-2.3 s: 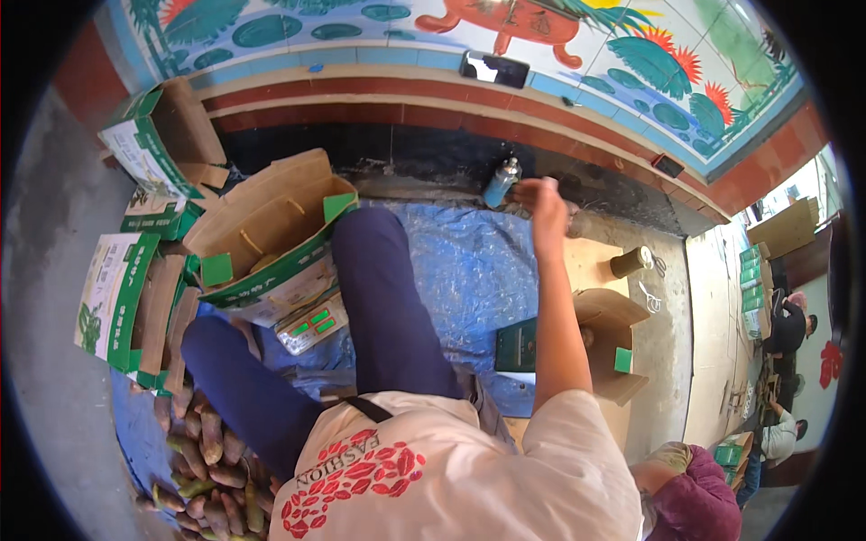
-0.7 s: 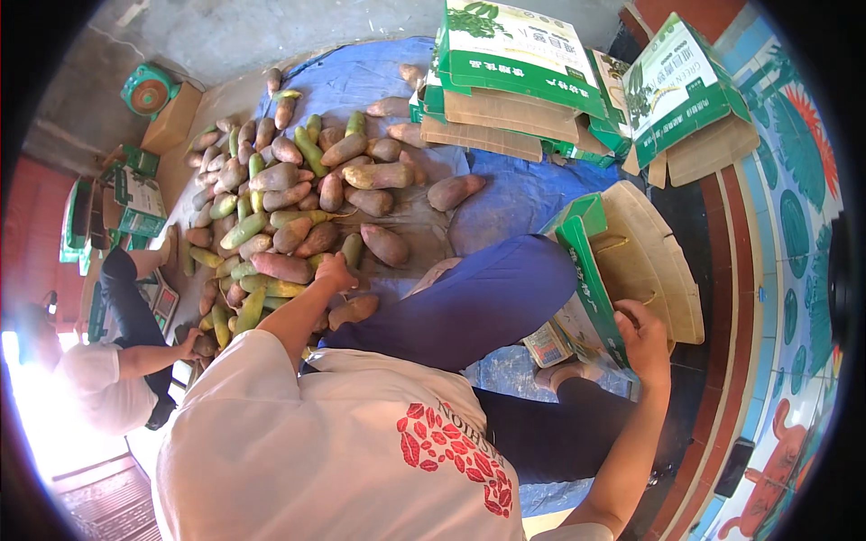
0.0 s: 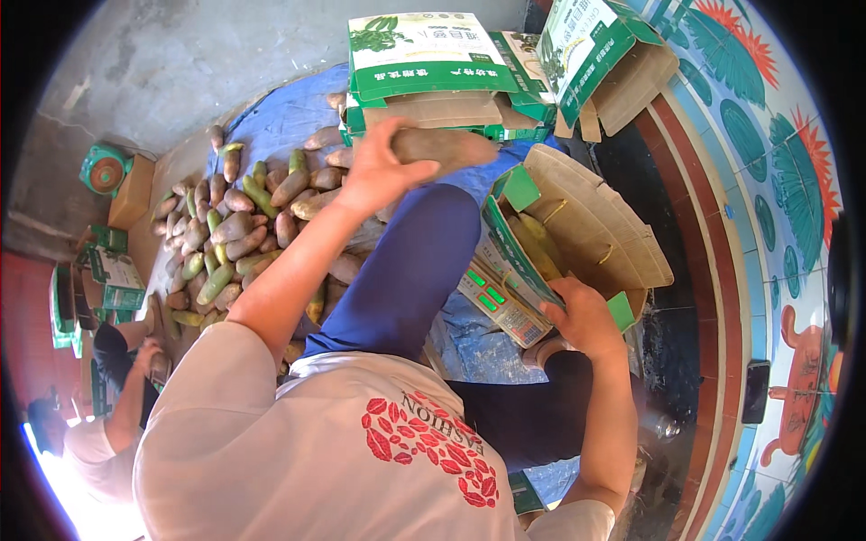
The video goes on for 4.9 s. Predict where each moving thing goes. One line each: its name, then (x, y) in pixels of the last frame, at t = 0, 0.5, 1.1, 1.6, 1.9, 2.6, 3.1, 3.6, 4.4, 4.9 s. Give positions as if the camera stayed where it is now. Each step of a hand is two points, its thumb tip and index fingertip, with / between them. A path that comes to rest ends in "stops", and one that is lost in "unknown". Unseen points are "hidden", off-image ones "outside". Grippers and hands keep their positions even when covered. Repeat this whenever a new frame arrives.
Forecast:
long brownish-purple radish: (441, 146) (577, 245) hidden hidden hidden hidden hidden hidden hidden hidden
left hand: (432, 167)/(410, 129) (574, 244)/(575, 207) (360, 216)/(356, 206) (336, 292)/(333, 291) (344, 291)/(342, 286) (341, 286)/(339, 285) (337, 291)/(336, 288) (353, 268)/(359, 263) (349, 255)/(357, 247) (342, 256)/(350, 246)
right hand: (546, 308)/(552, 289) (555, 296)/(561, 285) (552, 284)/(559, 279) (553, 286)/(563, 281) (551, 280)/(557, 271) (548, 278)/(554, 266) (544, 280)/(550, 268) (522, 272)/(533, 265) (512, 266)/(525, 261) (512, 272)/(525, 266)

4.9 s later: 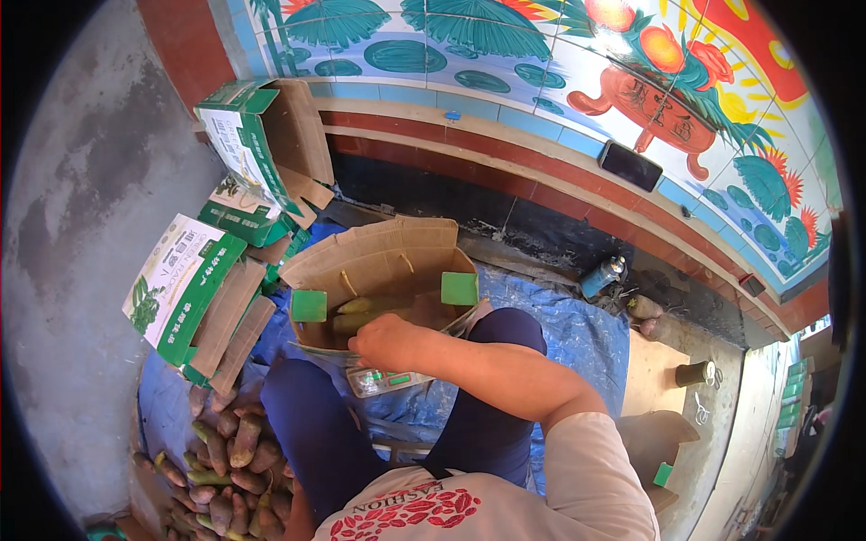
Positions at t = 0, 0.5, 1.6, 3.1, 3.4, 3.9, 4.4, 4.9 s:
green and white cardboard radish box: (383, 291) (379, 292) (376, 292) (391, 291) (391, 291) (385, 295) (371, 297) (362, 302)
plump purple radish: hidden hidden hidden (350, 302) (379, 297) (384, 292) stops
left hand: (298, 456)/(294, 445) (305, 455)/(299, 444) (307, 456)/(299, 447) (346, 305)/(319, 282) (372, 285)/(349, 274) (335, 320)/(327, 307) (249, 387)/(246, 381) (282, 447)/(276, 444)
right hand: (362, 368)/(367, 353) (376, 368)/(379, 353) (377, 370)/(381, 356) (370, 395)/(368, 388) (370, 392)/(368, 387) (368, 390)/(372, 384) (361, 354)/(373, 349) (371, 315)/(383, 311)

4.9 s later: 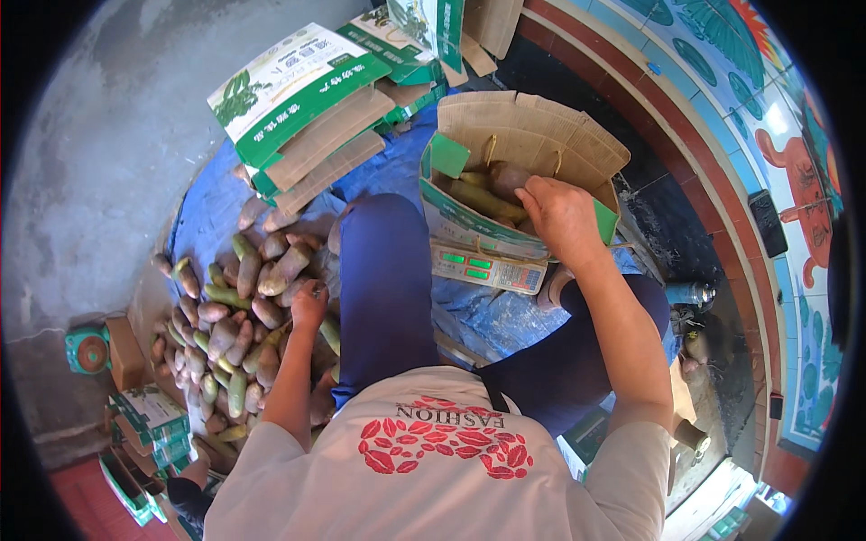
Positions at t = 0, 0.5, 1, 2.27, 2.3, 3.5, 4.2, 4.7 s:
green and white cardboard radish box: (521, 179) (513, 182) (501, 191) (519, 179) stops
left hand: (326, 289)/(320, 284) (342, 329)/(337, 327) (343, 302)/(339, 299) (480, 218)/(479, 198) (488, 220)/(487, 201) (495, 222)/(493, 223) stops
right hand: (523, 196)/(537, 199) (514, 204)/(529, 208) (562, 198)/(571, 200) (579, 129)/(581, 105) (576, 127)/(579, 104) (563, 152)/(570, 138) stops

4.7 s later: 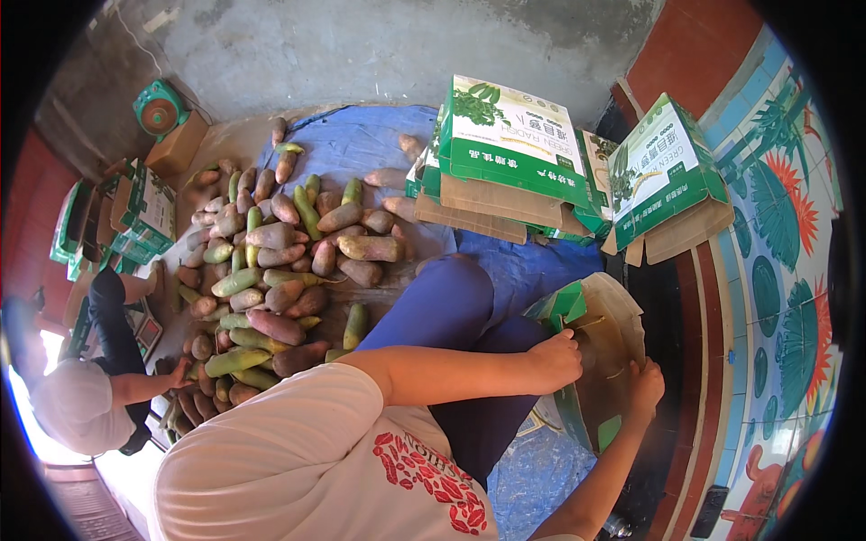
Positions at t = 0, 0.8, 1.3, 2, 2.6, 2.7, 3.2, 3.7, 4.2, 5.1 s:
green and white cardboard radish box: (595, 360) (588, 389) (592, 500) outside stops
green and white cardboard radish box: (511, 146) (511, 146) (511, 146) (511, 146) (511, 146) (511, 146) (511, 146) (511, 146) (516, 149) (548, 170)
left hand: (562, 376)/(560, 374) (551, 382)/(554, 380) (551, 502)/(556, 499) (593, 434)/(599, 433) (503, 271)/(509, 262) (493, 276)/(501, 269) (465, 267)/(473, 258) (438, 234)/(440, 224) (451, 183)/(464, 150) (532, 92)/(521, 92)
right hand: (633, 365)/(646, 359) (628, 387)/(630, 392) (628, 515)/(632, 516) (599, 493)/(607, 488) (542, 463)/(546, 458) (540, 463)/(543, 460) (523, 478)/(523, 479) (499, 517)/(502, 516) (518, 505)/(525, 503) (636, 439)/(645, 429)

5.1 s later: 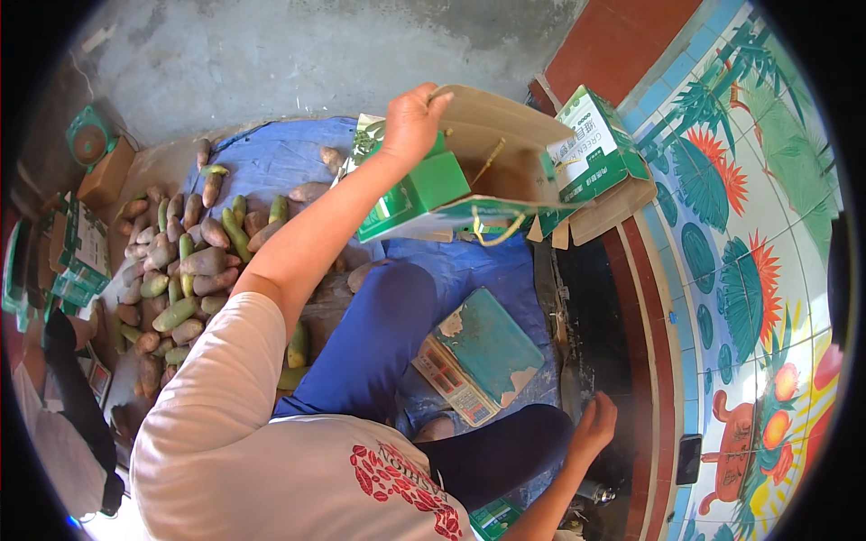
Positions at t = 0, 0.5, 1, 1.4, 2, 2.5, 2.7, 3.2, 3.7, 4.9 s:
green and white cardboard radish box: (467, 169) (519, 302) (529, 338) (525, 331) (522, 337) (527, 336) (529, 341) (530, 338) (531, 337) (536, 342)
left hand: (450, 97)/(439, 98) (562, 231)/(553, 226) (525, 265)/(521, 262) (511, 255)/(496, 239) (517, 268)/(508, 260) (514, 269)/(502, 263) (518, 275)/(504, 269) (521, 261)/(510, 228) (355, 283)/(351, 271) (299, 394)/(303, 373)
right hand: (593, 405)/(600, 395) (551, 387)/(583, 358) (558, 401)/(557, 394) (554, 392)/(559, 389) (555, 389)/(559, 381) (562, 386)/(560, 380) (565, 389)/(563, 384) (555, 393)/(562, 378) (550, 389)/(568, 365) (556, 382)/(564, 371)

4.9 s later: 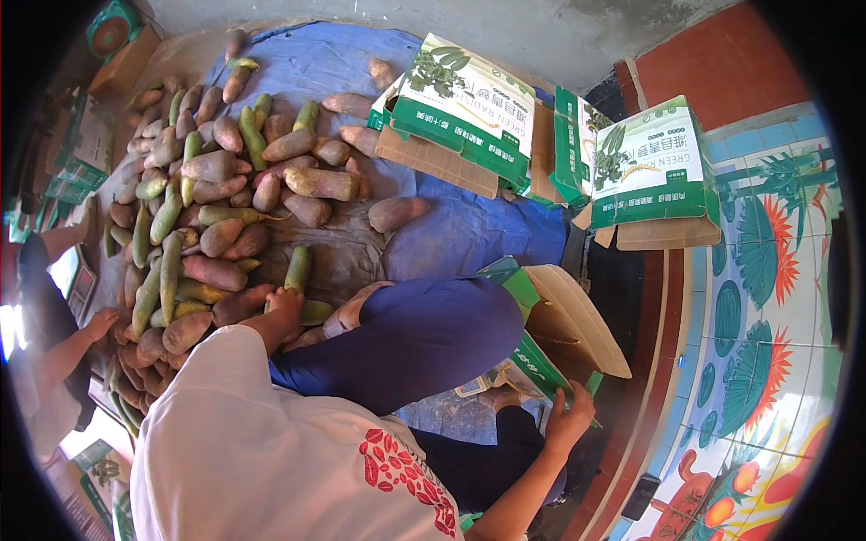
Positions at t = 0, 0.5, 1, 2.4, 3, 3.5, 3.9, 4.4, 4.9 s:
green radish: (313, 312) (309, 309) (308, 258) (455, 211) (588, 359) (568, 360) hidden hidden hidden
left hand: (290, 323)/(298, 300) (298, 325)/(290, 300) (312, 270)/(291, 253) (418, 198)/(398, 190) (557, 335)/(548, 298) (547, 350)/(547, 318) (533, 368)/(526, 338) (530, 359)/(537, 350) (561, 249)/(561, 242)
right hand: (561, 391)/(574, 383) (563, 387)/(575, 379) (562, 388)/(573, 381) (541, 386)/(547, 380) (539, 375)/(543, 367) (536, 381)/(539, 376) (533, 392)/(536, 385) stops

